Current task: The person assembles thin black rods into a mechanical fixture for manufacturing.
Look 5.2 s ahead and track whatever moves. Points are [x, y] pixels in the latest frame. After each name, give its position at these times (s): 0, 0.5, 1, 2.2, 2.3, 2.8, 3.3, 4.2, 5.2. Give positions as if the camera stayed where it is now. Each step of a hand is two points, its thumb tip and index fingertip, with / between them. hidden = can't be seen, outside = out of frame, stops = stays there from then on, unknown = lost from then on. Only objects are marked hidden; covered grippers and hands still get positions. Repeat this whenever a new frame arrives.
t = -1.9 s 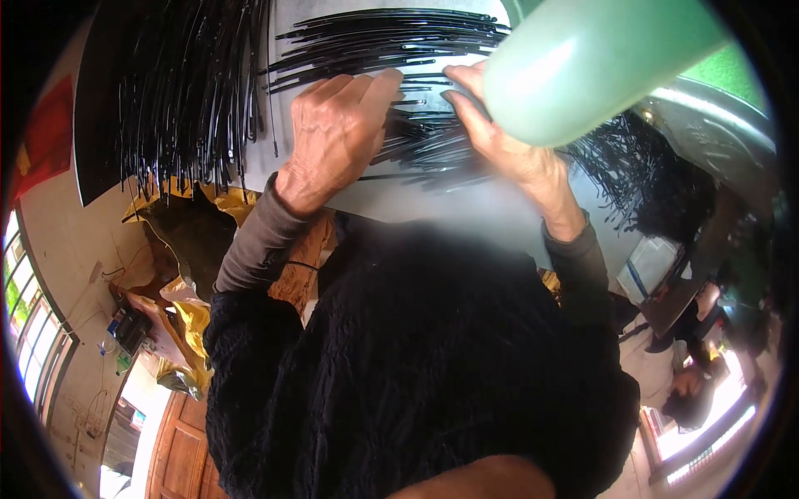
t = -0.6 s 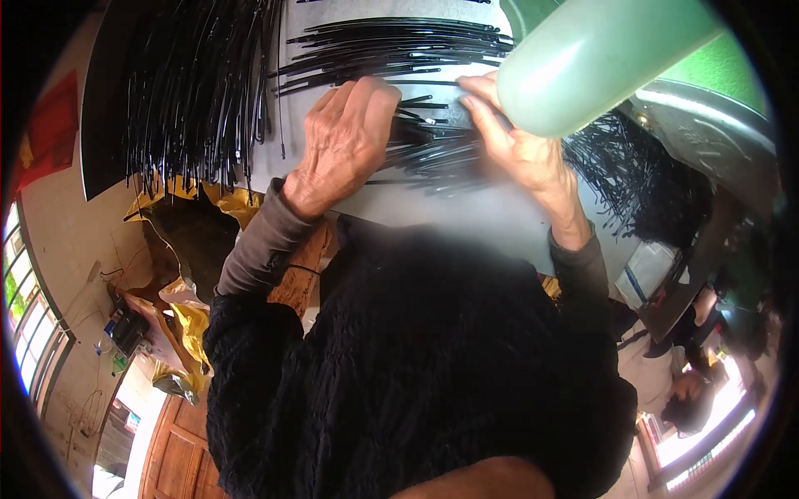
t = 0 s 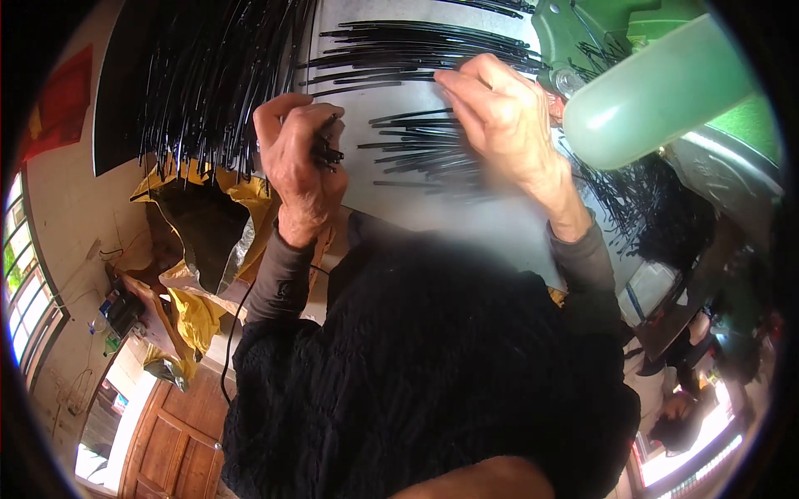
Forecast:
bundle of short black rods: [325, 147] [372, 130] [408, 118] [405, 90] [419, 112] [431, 126] [423, 136] [354, 112] [409, 132]
left hand: [324, 135]/[333, 112] [347, 126]/[368, 107] [383, 113]/[409, 88] [399, 91]/[420, 69] [395, 111]/[426, 85] [415, 119]/[433, 108] [405, 119]/[427, 108] [333, 117]/[350, 85] [404, 123]/[422, 104]
right hand: [452, 94]/[446, 83] [477, 90]/[476, 82] [530, 116]/[532, 102] [519, 118]/[521, 110] [510, 120]/[512, 114] [498, 113]/[503, 109] [499, 104]/[497, 89] [471, 100]/[466, 80] [482, 122]/[481, 113]

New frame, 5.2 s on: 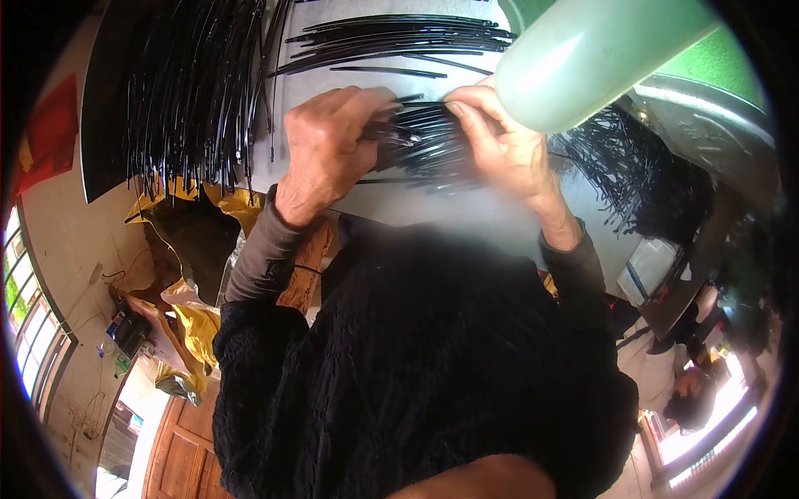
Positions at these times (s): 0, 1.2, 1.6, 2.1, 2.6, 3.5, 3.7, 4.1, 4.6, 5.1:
bundle of short black rods: [381, 128] [385, 106] [372, 111] [359, 100] [390, 146] [276, 104] [311, 96] [329, 93] [355, 117] hidden
left hand: [376, 120]/[390, 99] [376, 101]/[396, 76] [356, 102]/[376, 78] [355, 84]/[364, 67] [377, 120]/[392, 96] [287, 88]/[290, 85] [308, 92]/[309, 69] [312, 100]/[325, 72] [392, 99]/[449, 71] [324, 88]/[312, 55]
right hand: [454, 110]/[451, 101] [445, 90]/[441, 72] [440, 96]/[438, 88] [420, 91]/[419, 81] [433, 116]/[441, 109] [477, 95]/[472, 80] [466, 83]/[463, 69] [459, 81]/[459, 75] [405, 136]/[416, 83] [447, 106]/[452, 81]

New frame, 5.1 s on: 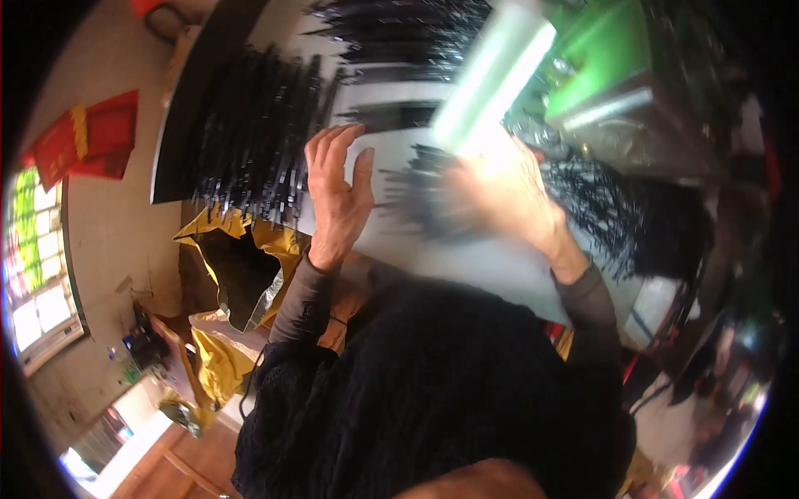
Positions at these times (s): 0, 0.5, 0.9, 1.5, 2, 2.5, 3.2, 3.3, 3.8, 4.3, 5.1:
bunch of long black ribs: [399, 47] [399, 55] [398, 119] [429, 111] stops
thin black rod with wire: hidden hidden hidden hidden hidden [552, 178] [584, 233] [535, 231] [516, 258] [510, 254] [502, 249]
left hand: [366, 153]/[359, 126] [286, 144]/[253, 118] [307, 143]/[272, 115] [387, 144]/[352, 101] [301, 157]/[299, 120] [464, 236]/[472, 224] [489, 229]/[489, 218] [493, 215]/[499, 219] [508, 250]/[508, 242] [557, 334]/[601, 252] [555, 401]/[627, 328]
right hand: [459, 172]/[461, 151] [392, 69]/[403, 27] [400, 111]/[400, 73] [560, 215]/[569, 198] [563, 206]/[566, 188] [562, 192]/[567, 185] [600, 236]/[593, 226] [573, 242]/[562, 234] [516, 269]/[517, 257] [503, 271]/[505, 267] [505, 259]/[507, 253]

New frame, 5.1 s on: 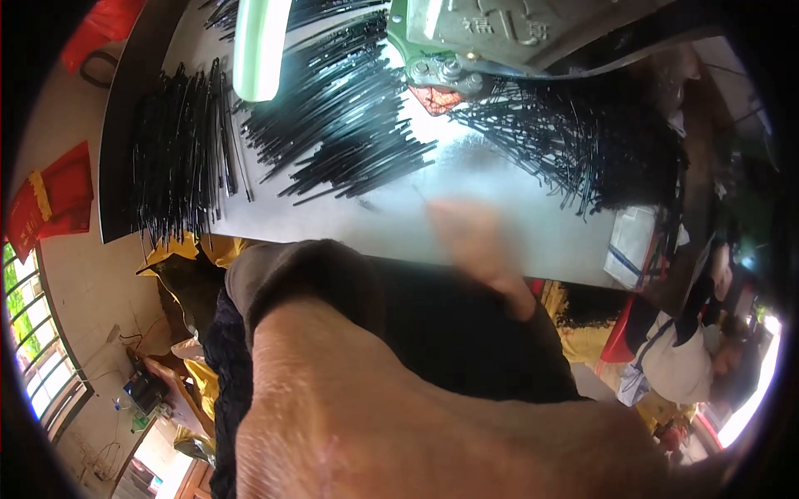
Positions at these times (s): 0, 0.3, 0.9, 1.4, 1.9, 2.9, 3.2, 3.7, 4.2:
thin black rod with wire: [427, 202] [428, 191] [450, 170] [431, 147] [450, 101] [458, 86] [464, 112] [451, 139] hidden
long black rib: hidden hidden hidden [369, 121] [409, 88] [406, 81] [405, 87] hidden hidden
left hand: [470, 378]/[573, 253] [459, 430]/[583, 333] [380, 174]/[375, 166] [372, 123]/[370, 120] [394, 96]/[415, 79] [402, 92]/[423, 62] [408, 98]/[436, 64] [322, 40]/[323, 35] [373, 19]/[378, 9]
right hand: [433, 213]/[434, 205] [439, 202]/[440, 194] [447, 178]/[440, 170] [432, 158]/[424, 151] [446, 107]/[441, 102] [455, 88]/[447, 84] [455, 76]/[440, 85] [447, 146]/[443, 141] [471, 218]/[464, 210]

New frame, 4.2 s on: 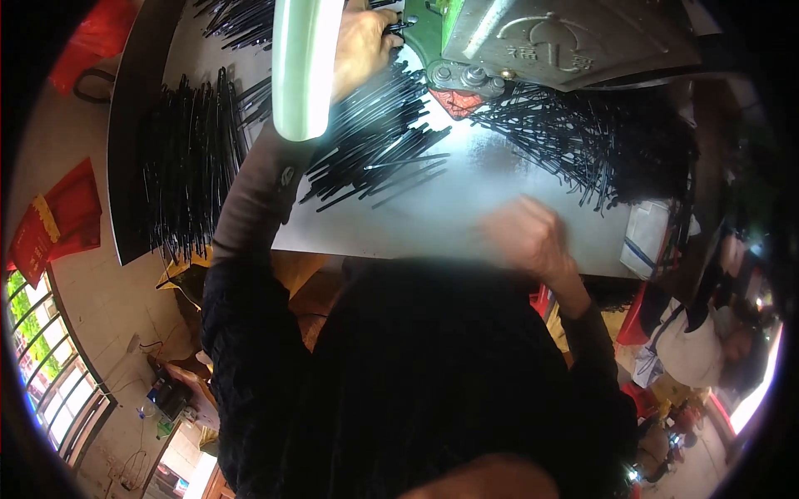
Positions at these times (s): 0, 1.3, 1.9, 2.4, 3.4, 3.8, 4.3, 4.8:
thin black rod with wire: hidden [491, 112] [497, 109] [495, 113] [463, 127] [459, 115] [521, 84] [521, 83]
folding black rib: [390, 27] [436, 82] [442, 83] [442, 80] [422, 120] [399, 128] [420, 74] [430, 67]
left hand: [390, 25]/[394, 14] [445, 84]/[459, 66] [455, 87]/[463, 74] [450, 94]/[463, 69] [433, 122]/[435, 114] [386, 129]/[401, 147] [390, 78]/[412, 78] [418, 59]/[438, 65]
right hand: [494, 222]/[488, 215] [470, 105]/[469, 95] [475, 104]/[475, 94] [476, 107]/[476, 94] [492, 105]/[474, 108] [483, 93]/[454, 97] [560, 84]/[528, 78] [563, 84]/[530, 77]

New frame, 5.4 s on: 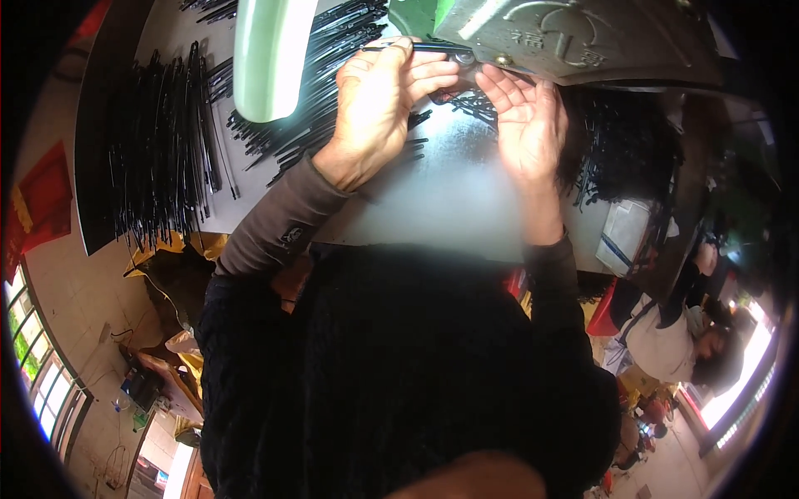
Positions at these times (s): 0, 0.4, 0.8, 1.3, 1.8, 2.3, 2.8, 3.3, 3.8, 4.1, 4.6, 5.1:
thin black rod with wire: [512, 74] [500, 74] [629, 160] hidden hidden hidden hidden hidden hidden hidden hidden hidden
folding black rib: [417, 47] [396, 42] [461, 114] [441, 172] [421, 126] [411, 136] [416, 126] [434, 132] [438, 131] [435, 124] [406, 132] hidden
thin black rod with wire: hidden hidden hidden [526, 131] [471, 89] [472, 84] [485, 77] [478, 107] [486, 108] [486, 104] [511, 142] [522, 156]
left hand: [403, 38]/[421, 45] [385, 38]/[398, 44] [401, 70]/[419, 77] [429, 112]/[439, 115] [442, 86]/[446, 87] [449, 81]/[452, 60] [457, 80]/[463, 63] [473, 71]/[466, 50] [472, 57]/[472, 59] [470, 58]/[472, 56] [471, 62]/[470, 68] [261, 64]/[257, 43]
right hand: [551, 76]/[520, 74] [543, 78]/[502, 68] [622, 165]/[624, 156] [533, 140]/[534, 135] [460, 83]/[459, 86] [464, 77]/[458, 81] [482, 69]/[467, 86] [466, 88]/[453, 127] [470, 84]/[459, 126] [468, 85]/[465, 125] [508, 94]/[494, 112] [519, 153]/[522, 152]

